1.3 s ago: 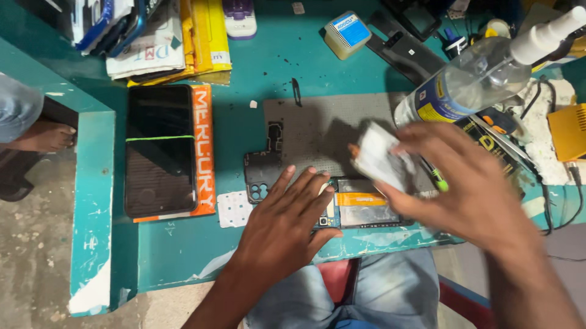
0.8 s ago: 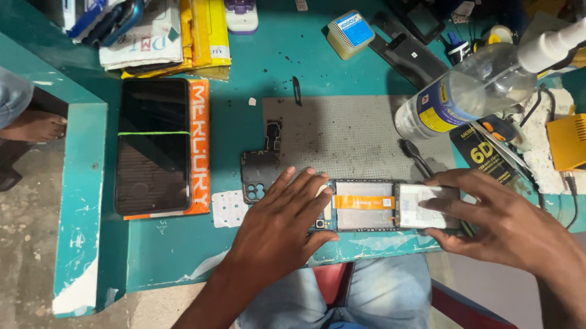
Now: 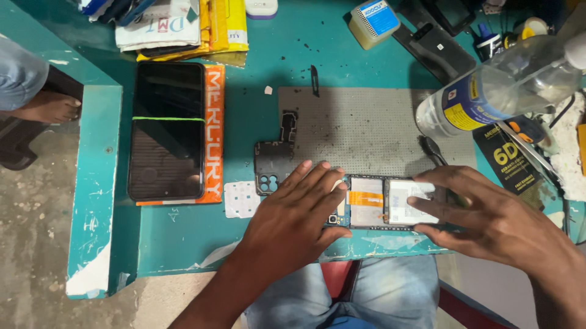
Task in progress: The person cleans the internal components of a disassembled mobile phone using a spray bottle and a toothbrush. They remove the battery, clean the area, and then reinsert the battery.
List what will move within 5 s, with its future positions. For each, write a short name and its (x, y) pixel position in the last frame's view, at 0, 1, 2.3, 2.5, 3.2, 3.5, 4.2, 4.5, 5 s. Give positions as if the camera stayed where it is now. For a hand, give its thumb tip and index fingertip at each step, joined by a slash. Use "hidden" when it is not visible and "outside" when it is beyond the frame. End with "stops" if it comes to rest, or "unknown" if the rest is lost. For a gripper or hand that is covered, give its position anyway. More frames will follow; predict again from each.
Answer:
white phone battery: (417, 202) (385, 205) (381, 202) stops
left hand: (346, 235)/(340, 190) (346, 239)/(338, 190) (352, 235)/(350, 185) (355, 244)/(357, 197) (366, 238)/(355, 201) (363, 237)/(351, 199) (363, 240)/(347, 203) (360, 244)/(342, 207) (362, 242)/(347, 204)
right hand: (430, 234)/(418, 205) (402, 237)/(380, 209) (431, 235)/(384, 207) (406, 239)/(382, 210) (420, 240)/(430, 178) (430, 233)/(454, 174) (402, 240)/(417, 181) (401, 240)/(412, 186) (387, 242)/(395, 186)

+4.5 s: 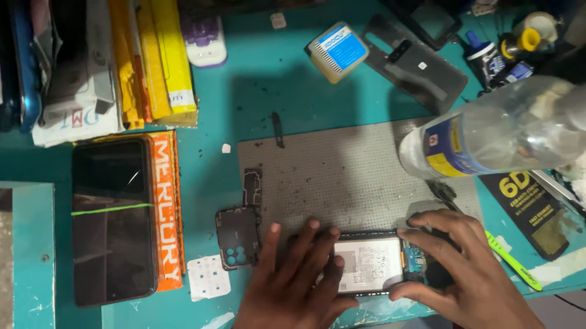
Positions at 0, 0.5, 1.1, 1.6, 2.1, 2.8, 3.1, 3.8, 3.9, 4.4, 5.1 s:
left hand: (351, 311)/(328, 267) (352, 311)/(332, 268) (347, 312)/(332, 265) (341, 306)/(330, 266) (338, 303)/(329, 267) (339, 302)/(328, 269) (338, 301)/(329, 269) (342, 293)/(332, 271) (342, 298)/(336, 274) (356, 283)/(352, 271) (357, 277)/(350, 269)
right hand: (399, 299)/(406, 237) (383, 302)/(386, 237) (361, 310)/(365, 238) (350, 312)/(355, 238) (344, 313)/(349, 240) (344, 316)/(352, 248) (344, 315)/(350, 245) (346, 313)/(354, 250) (359, 303)/(363, 251) (416, 287)/(392, 270) (431, 283)/(414, 264)

